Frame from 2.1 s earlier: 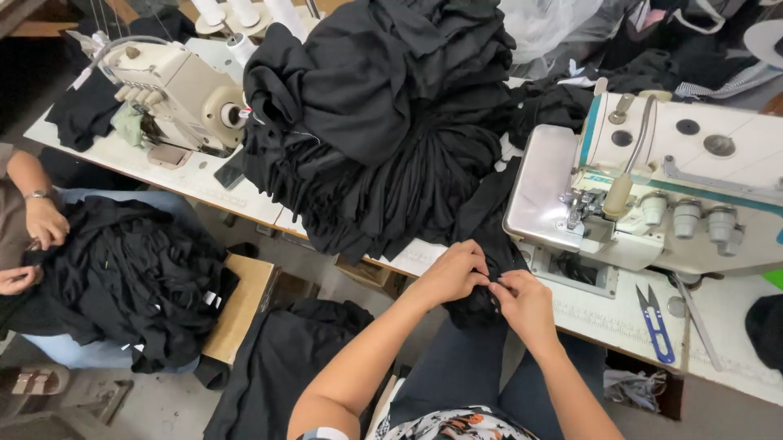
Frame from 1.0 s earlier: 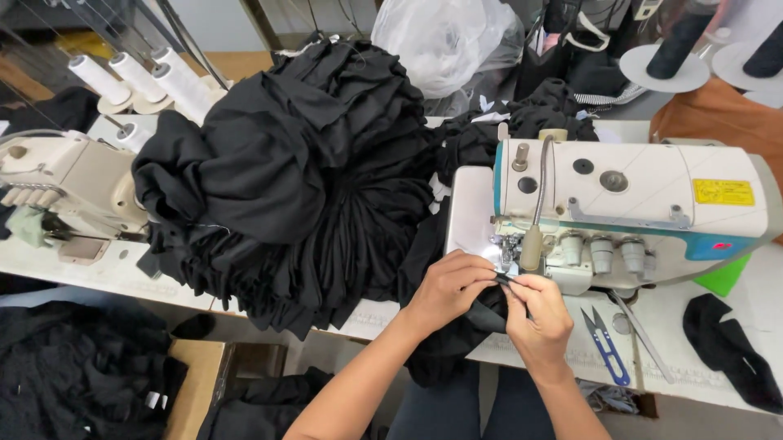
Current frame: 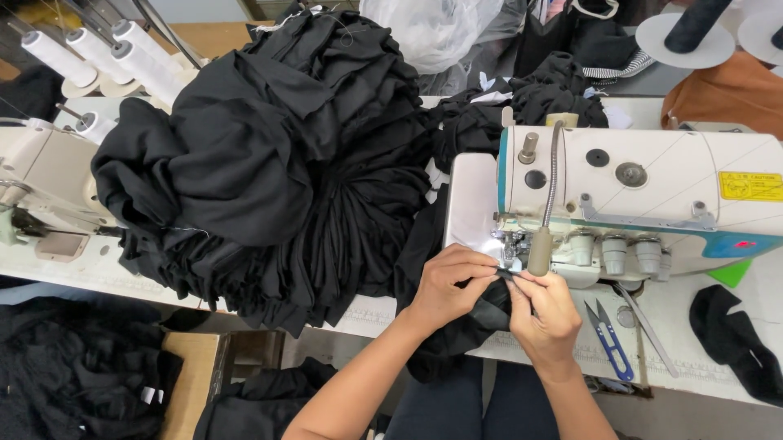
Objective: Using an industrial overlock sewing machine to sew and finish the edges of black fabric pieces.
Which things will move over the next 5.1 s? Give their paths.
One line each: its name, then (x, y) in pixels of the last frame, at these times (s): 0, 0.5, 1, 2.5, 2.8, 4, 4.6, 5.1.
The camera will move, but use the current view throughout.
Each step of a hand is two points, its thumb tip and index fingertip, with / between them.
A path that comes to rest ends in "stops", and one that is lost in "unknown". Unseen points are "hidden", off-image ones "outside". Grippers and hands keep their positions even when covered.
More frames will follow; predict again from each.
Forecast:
black garment: (438, 320) (435, 329) (420, 329) (435, 315) (435, 316) (432, 316) (457, 307) (457, 302)
left hand: (494, 270)/(497, 274) (494, 286)/(495, 291) (494, 357)/(495, 368) (531, 320)/(541, 315) (532, 322)/(543, 315) (445, 326)/(452, 320) (497, 237)/(489, 224) (499, 225)/(490, 211)
right hand: (514, 280)/(514, 278) (513, 289)/(518, 301) (517, 336)/(515, 329) (533, 297)/(528, 292) (529, 299)/(526, 293) (490, 328)/(490, 324) (509, 279)/(517, 288) (511, 268)/(522, 278)

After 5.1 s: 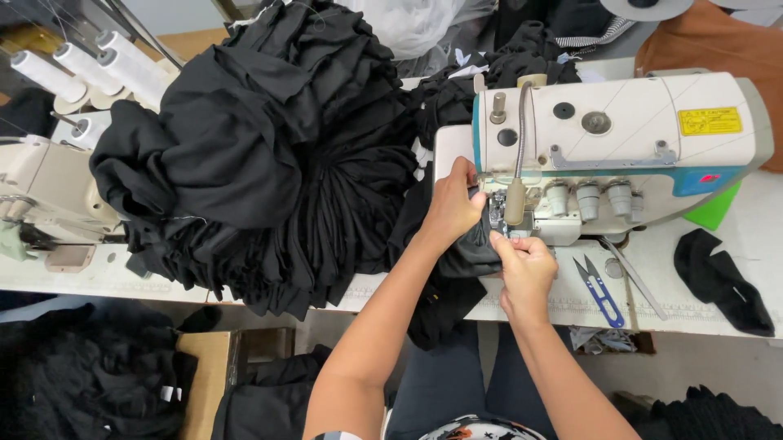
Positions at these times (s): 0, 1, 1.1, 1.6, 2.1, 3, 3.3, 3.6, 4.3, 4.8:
black garment: (450, 271) (451, 282) (457, 276) (450, 296) (462, 301) (455, 308) (460, 312) (462, 318) (464, 301) (461, 299)
left hand: (483, 194)/(473, 181) (478, 224)/(487, 221) (457, 221)/(470, 213) (465, 236)/(456, 233) (453, 220)/(461, 212) (450, 241)/(441, 217) (453, 245)/(464, 234) (462, 248)/(459, 232) (467, 236)/(456, 215) (477, 280)/(474, 247)
right hand: (499, 235)/(511, 243) (498, 240)/(504, 238) (518, 244)/(520, 242) (473, 261)/(482, 261) (486, 261)/(491, 260) (473, 262)/(481, 257) (472, 272)/(472, 267) (481, 275)/(491, 254) (488, 244)/(493, 242) (487, 301)/(498, 294)

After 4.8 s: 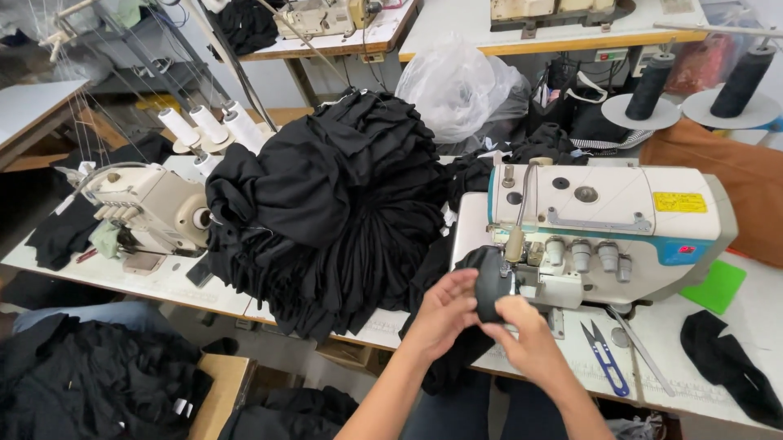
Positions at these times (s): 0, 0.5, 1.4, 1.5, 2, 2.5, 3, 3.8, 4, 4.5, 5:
black garment: (462, 320) (460, 312) (450, 326) (447, 332) (445, 339) (444, 338) (442, 322) (439, 310) (441, 322) stops
left hand: (477, 302)/(477, 275) (477, 292)/(477, 283) (455, 285)/(466, 284) (455, 297)/(466, 284) (488, 343)/(488, 329) (470, 317)/(465, 307) (476, 259)/(465, 262) (482, 263)/(480, 265) (476, 297)/(486, 301) (481, 283)/(466, 276) (460, 278)/(460, 268)
right hand: (486, 327)/(496, 322) (494, 326)/(499, 315) (515, 307)/(515, 326) (509, 282)/(497, 293) (499, 324)/(497, 332) (484, 317)/(488, 315) (473, 338)/(490, 316) (494, 271)/(495, 257) (489, 304)/(484, 303) (482, 317)/(473, 315) (484, 315)/(477, 314)

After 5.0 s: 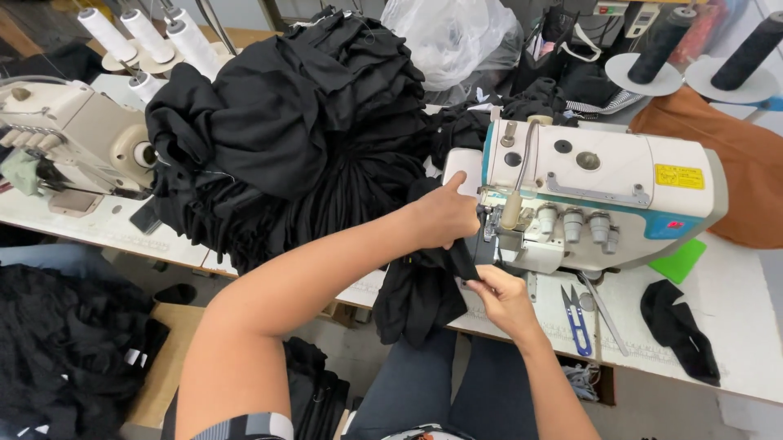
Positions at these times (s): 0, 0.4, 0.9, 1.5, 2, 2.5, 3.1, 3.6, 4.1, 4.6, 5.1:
black garment: (422, 281) (420, 292) (422, 287) (425, 248) (428, 244) (429, 237) (423, 239) (410, 268) (368, 233) (403, 282) (405, 283)
blue thread snips: (576, 321) (576, 321) (576, 321) (576, 321) (577, 315) (593, 320) (491, 240) (562, 310) stops
left hand: (447, 240)/(449, 229) (467, 264)/(451, 252) (474, 275)/(464, 264) (482, 268)/(477, 271) (462, 257)/(478, 272) (458, 226)/(476, 213) (466, 238)/(468, 230) (358, 249)/(336, 233) (300, 168)/(301, 145) (354, 248)/(371, 242) (396, 315)/(380, 266)
right hand: (470, 280)/(463, 278) (470, 285)/(465, 287) (479, 272)/(470, 276) (505, 279)/(495, 267) (556, 330)/(554, 309) (593, 351)/(604, 348) (489, 251)/(494, 238) (557, 310)/(570, 301) (400, 324)/(423, 331) (414, 230)/(413, 238) (411, 246)/(417, 247)

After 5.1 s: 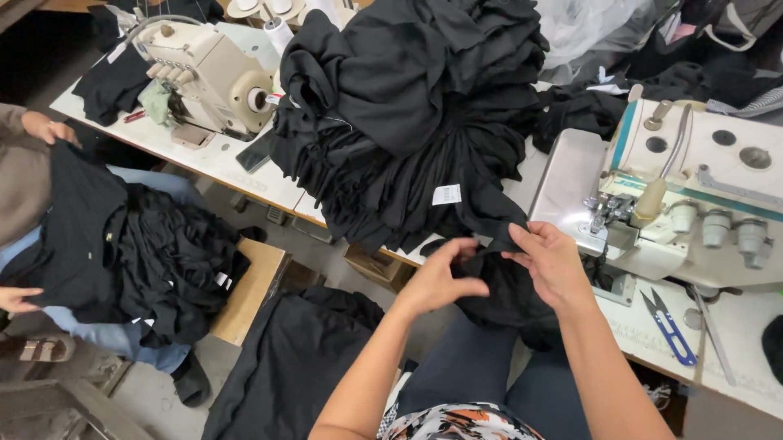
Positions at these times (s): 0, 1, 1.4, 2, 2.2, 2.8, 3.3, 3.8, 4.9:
black garment: (502, 263) (497, 261) (504, 261) (527, 278) (530, 277) (511, 261) (520, 262) (505, 245) (505, 245)
black fabric cuff: (774, 342) (774, 342) (774, 342) (774, 342) (774, 342) (774, 342) outside (582, 294) (539, 324)
left hand: (491, 292)/(477, 241) (497, 271)/(497, 274) (489, 259)/(495, 258) (519, 216)/(524, 212) (526, 206)/(526, 202) (553, 277)/(545, 269) (552, 256)/(548, 244) (582, 299)/(578, 279) (539, 316)/(538, 306)
right hand: (515, 227)/(518, 229) (517, 283)/(513, 279) (532, 281)/(528, 274) (556, 253)/(568, 244) (579, 245)/(576, 248) (604, 294)/(604, 291) outside (606, 304)/(593, 284) (559, 323)/(550, 314)

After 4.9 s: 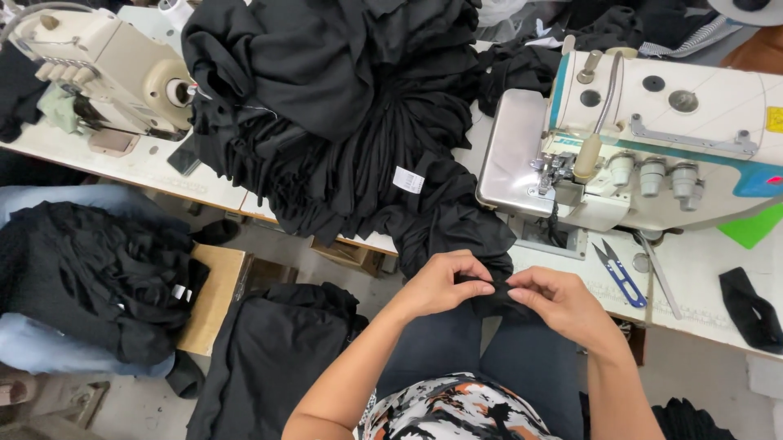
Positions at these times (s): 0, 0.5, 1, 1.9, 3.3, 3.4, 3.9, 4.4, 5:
black garment: (450, 226) (450, 226) (450, 226) (454, 229) (458, 233) (457, 237) (459, 229) (474, 235) (502, 207)
black fabric cuff: (498, 293) (484, 286) (479, 279) (475, 240) (479, 225) (480, 226) (480, 237) (520, 208) (548, 193)
left hand: (492, 290)/(491, 281) (477, 274)/(478, 277) (475, 295)/(473, 277) (477, 232)/(471, 226) (478, 228)/(474, 222) (478, 232)/(475, 226) (479, 245)/(477, 237) (514, 213)/(520, 207) (551, 183)/(553, 179)
right hand: (513, 293)/(504, 285) (499, 294)/(497, 278) (481, 299)/(481, 290) (484, 234)/(486, 231) (481, 232)/(485, 228) (485, 235)/(486, 231) (487, 248)/(488, 247) (529, 215)/(530, 216) (563, 193)/(566, 188)

